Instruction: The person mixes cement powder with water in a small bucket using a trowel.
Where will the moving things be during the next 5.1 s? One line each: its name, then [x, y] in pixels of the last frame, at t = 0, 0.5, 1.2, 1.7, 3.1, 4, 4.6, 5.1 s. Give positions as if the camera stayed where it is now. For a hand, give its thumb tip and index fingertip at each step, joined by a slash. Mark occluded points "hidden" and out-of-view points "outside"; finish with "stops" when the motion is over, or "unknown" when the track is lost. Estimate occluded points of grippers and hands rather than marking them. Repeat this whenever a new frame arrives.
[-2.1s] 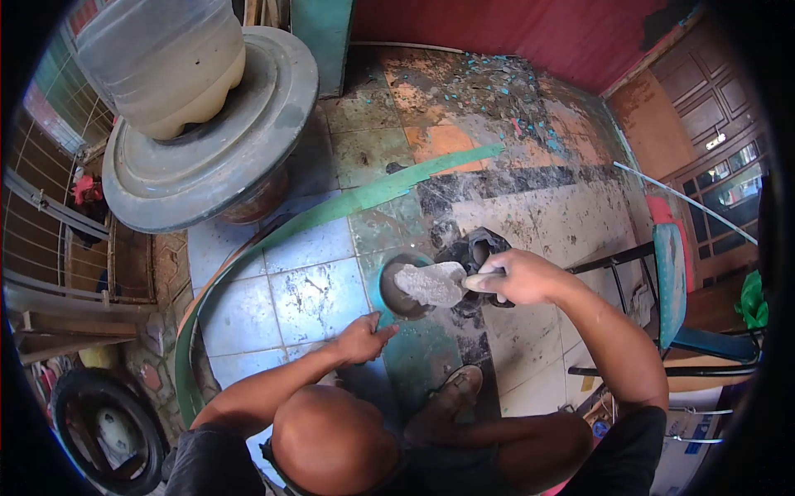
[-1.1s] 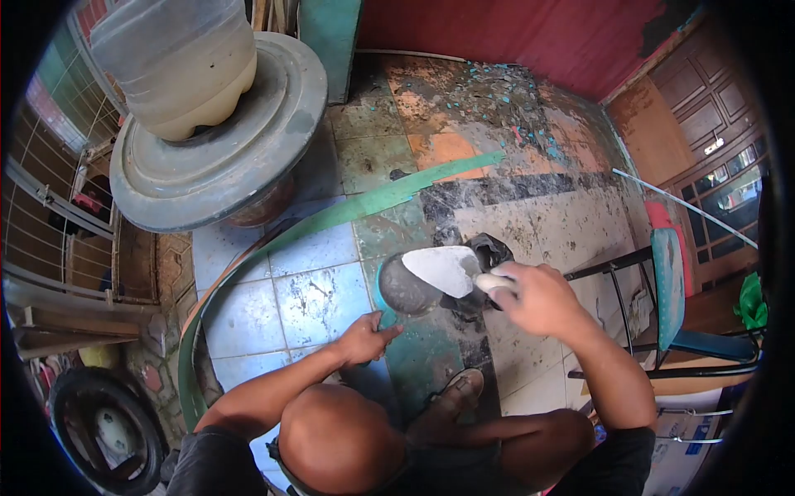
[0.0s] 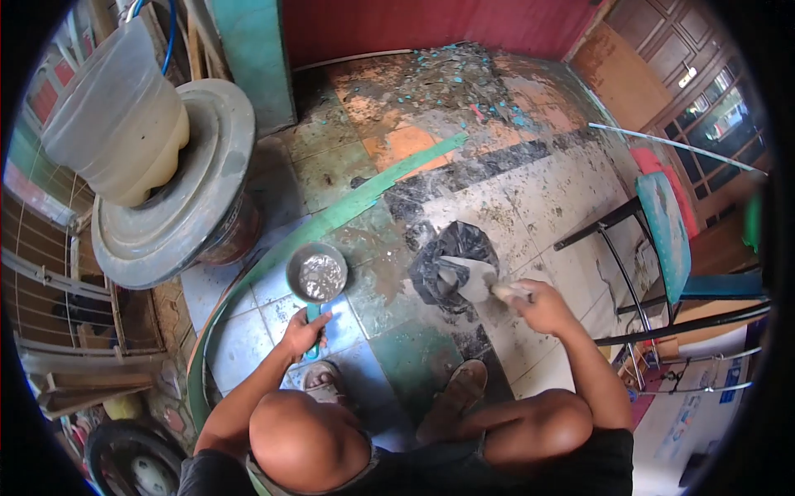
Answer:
metal trowel with wooden handle: [478, 279] [487, 288] [506, 322] [516, 318] [518, 321] [505, 270] [484, 294] [473, 304]
black plastic bag of cement: [451, 264] [451, 264] [483, 263] [479, 264] [484, 261] [489, 259] [472, 264] [473, 259]
left hand: [330, 314]/[324, 320] [368, 285]/[344, 254] [462, 278]/[469, 270] [458, 278]/[460, 265] [471, 275]/[468, 265] [470, 267]/[435, 257] [442, 285]/[447, 286] [449, 283]/[459, 287]
right hand: [510, 300]/[512, 289] [516, 311]/[515, 297] [544, 345]/[540, 340] [552, 344]/[548, 338] [551, 345]/[547, 340] [512, 289]/[510, 275] [486, 310]/[492, 292] [473, 313]/[478, 299]

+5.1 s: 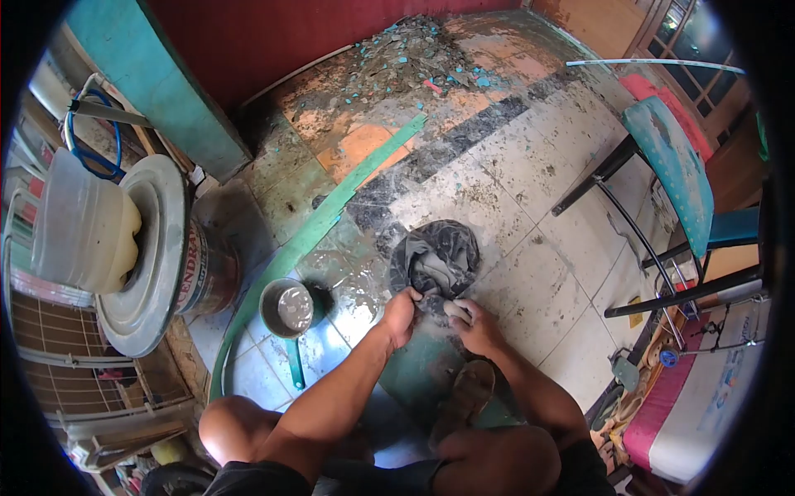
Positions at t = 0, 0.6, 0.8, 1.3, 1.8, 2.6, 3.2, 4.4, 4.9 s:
metal trowel with wooden handle: [452, 309] [439, 304] [439, 306] [432, 302] [432, 299] [446, 290] [447, 291] [339, 299] [331, 317]
small teal bucket with long handle: [288, 309] [288, 309] [288, 309] [288, 309] [288, 309] [288, 309] [288, 309] [291, 308] [321, 319]
black plastic bag of cement: [435, 263] [436, 267] [437, 269] [433, 276] [427, 274] [431, 266] [424, 270] [407, 273] [407, 273]
left hand: [417, 293]/[430, 294] [396, 284]/[389, 288] [386, 280]/[386, 271] [387, 296]/[397, 278] [388, 316]/[390, 278] [394, 301]/[389, 262] [386, 280]/[376, 240] [302, 342]/[306, 352] [327, 355]/[329, 366]
right hand: [452, 319]/[458, 302] [447, 323]/[446, 311] [439, 319]/[439, 313] [436, 315]/[436, 307] [458, 320]/[457, 309] [487, 314]/[484, 301] [499, 315]/[494, 301] [415, 325]/[408, 299] [371, 317]/[373, 303]

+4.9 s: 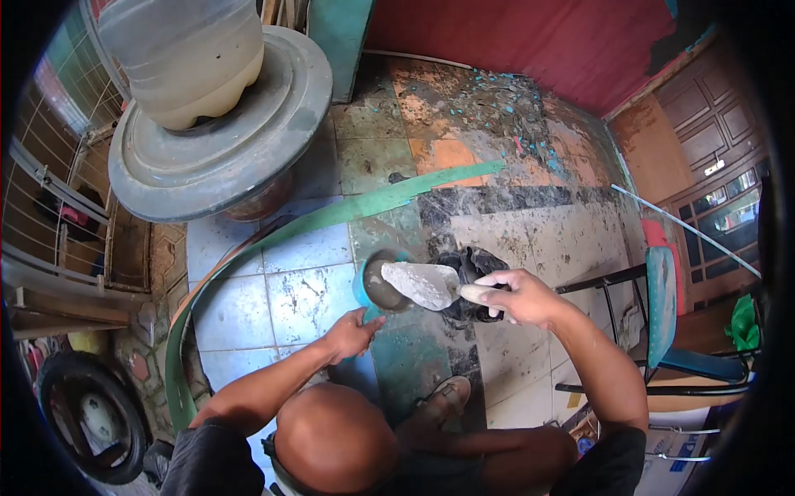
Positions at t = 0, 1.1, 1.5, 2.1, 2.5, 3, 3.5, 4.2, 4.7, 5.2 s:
metal trowel with wooden handle: [435, 286] [437, 273] [432, 276] [430, 272] [415, 273] [422, 260] [420, 260] [444, 287] [488, 282] [466, 216]
small teal bucket with long handle: [384, 283] [395, 282] [393, 280] [391, 276] [395, 262] [384, 248] [385, 243] [384, 242] [357, 223] [395, 247]
left hand: [385, 319]/[373, 330] [395, 319]/[381, 324] [390, 318]/[379, 327] [390, 315]/[379, 325] [393, 301]/[384, 314] [387, 292]/[380, 305] [387, 289]/[384, 304] [379, 290]/[380, 302] [362, 277]/[354, 286] [380, 304]/[363, 322]
right hand: [484, 299]/[477, 290] [475, 326]/[469, 295] [472, 332]/[467, 302] [469, 329]/[474, 295] [453, 325]/[456, 296] [456, 316]/[460, 285] [454, 319]/[453, 288] [480, 339]/[480, 308] [500, 340]/[509, 315] [505, 279]/[501, 259]

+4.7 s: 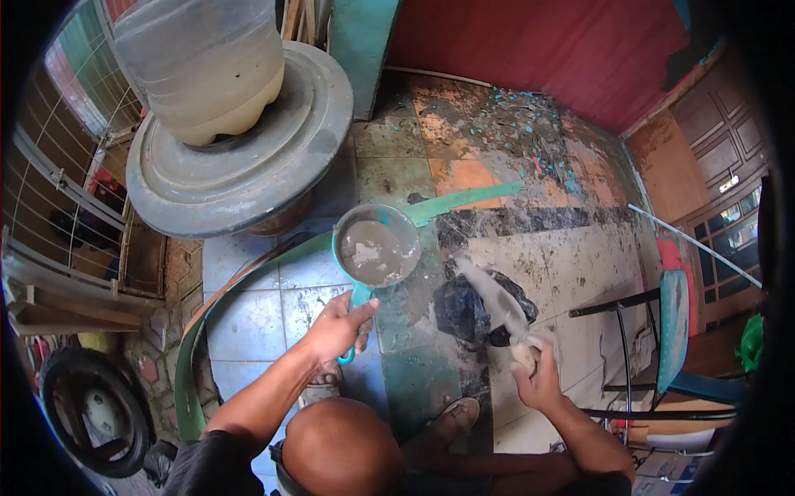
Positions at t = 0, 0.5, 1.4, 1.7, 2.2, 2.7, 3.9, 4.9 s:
metal trowel with wooden handle: [503, 309] [484, 245] [472, 291] [503, 306] [504, 252] [441, 258] [392, 316] [484, 271]
small teal bucket with long handle: [375, 248] [413, 274] [414, 291] [397, 283] [403, 275] [387, 298] [360, 299] [352, 303]
left hand: [378, 303]/[370, 311] [395, 330]/[378, 347] [395, 348]/[383, 357] [378, 341]/[366, 349] [387, 335]/[376, 342] [378, 346]/[368, 353] [363, 341]/[357, 347] [340, 348]/[328, 342]
right hand: [511, 367]/[522, 342] [519, 310]/[517, 289] [533, 313]/[534, 298] [551, 328]/[553, 318] [547, 304]/[554, 284] [499, 276]/[485, 263] [428, 334]/[444, 323] [514, 327]/[516, 316]

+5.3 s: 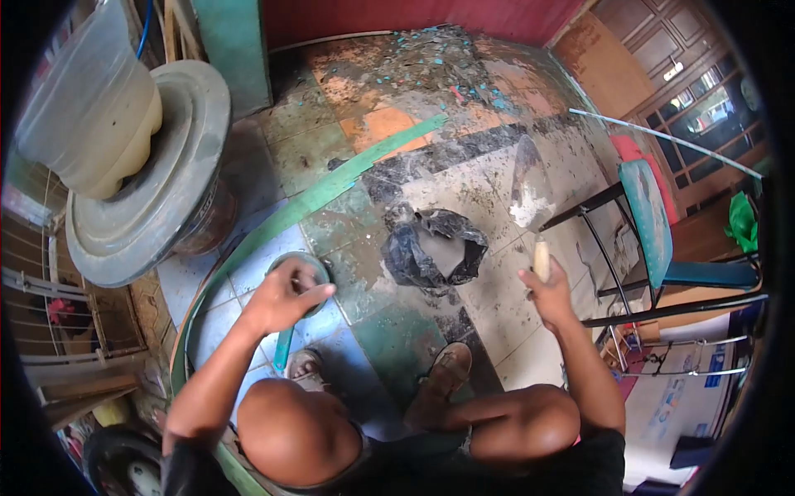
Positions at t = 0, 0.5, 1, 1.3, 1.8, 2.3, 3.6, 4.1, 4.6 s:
metal trowel with wooden handle: [532, 205] [505, 179] [571, 162] [558, 198] [487, 248] [464, 258] [446, 284] [455, 269] [461, 261]
black plastic bag of cement: [435, 249] [440, 248] [453, 246] [453, 248] [448, 250] [450, 249] [445, 258] stops
left hand: [332, 290]/[311, 279] [431, 245]/[413, 248] [433, 203]/[431, 215] [443, 202]/[437, 214] [449, 218]/[444, 213] [449, 229]/[445, 222] [445, 242]/[445, 233] [448, 219]/[436, 221] [436, 225]/[423, 229]
right hand: [519, 270]/[527, 260] [488, 237]/[496, 230] [524, 222]/[536, 212] [526, 250]/[534, 242] [521, 288]/[519, 266] [472, 274]/[472, 260] [446, 293]/[449, 284] [470, 289]/[469, 282] [494, 294]/[490, 285]

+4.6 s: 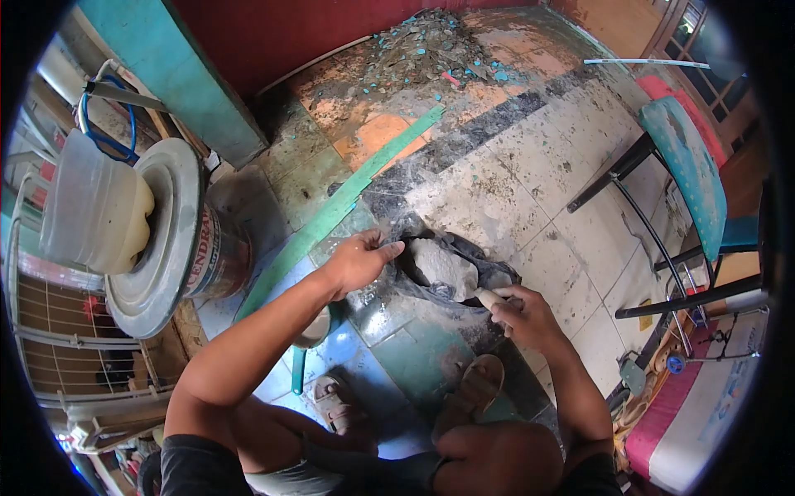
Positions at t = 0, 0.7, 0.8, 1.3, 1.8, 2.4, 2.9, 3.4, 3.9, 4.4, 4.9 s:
metal trowel with wooden handle: [453, 275] [469, 279] [463, 276] [466, 276] [396, 294] [331, 309] [335, 297] [414, 252] [446, 269] [458, 273] [456, 292]
small teal bucket with long handle: [313, 326] [313, 326] [313, 326] [287, 317] [299, 322] [318, 320] [316, 318] [303, 311] [282, 309] stops
black plastic bag of cement: [447, 275] [430, 265] [430, 265] [430, 265] [430, 265] [430, 265] [430, 265] [430, 265] [430, 265] [430, 265] [439, 266]
left hand: [402, 245]/[397, 250] [300, 330]/[265, 303] [294, 340]/[264, 325] [311, 348]/[310, 360] [332, 352]/[331, 362] [348, 351]/[345, 362] [341, 352]/[338, 364] [323, 352]/[321, 359] [301, 346]/[297, 352] [316, 340]/[293, 316] [426, 275]/[409, 256]
right hand: [495, 309]/[494, 297] [513, 314]/[512, 298] [516, 316]/[515, 299] [531, 323]/[531, 304] [468, 330]/[469, 307] [372, 333]/[369, 305] [394, 343]/[375, 320] [487, 316]/[493, 285] [487, 307]/[485, 287] [477, 307]/[479, 285] [467, 317]/[471, 297]

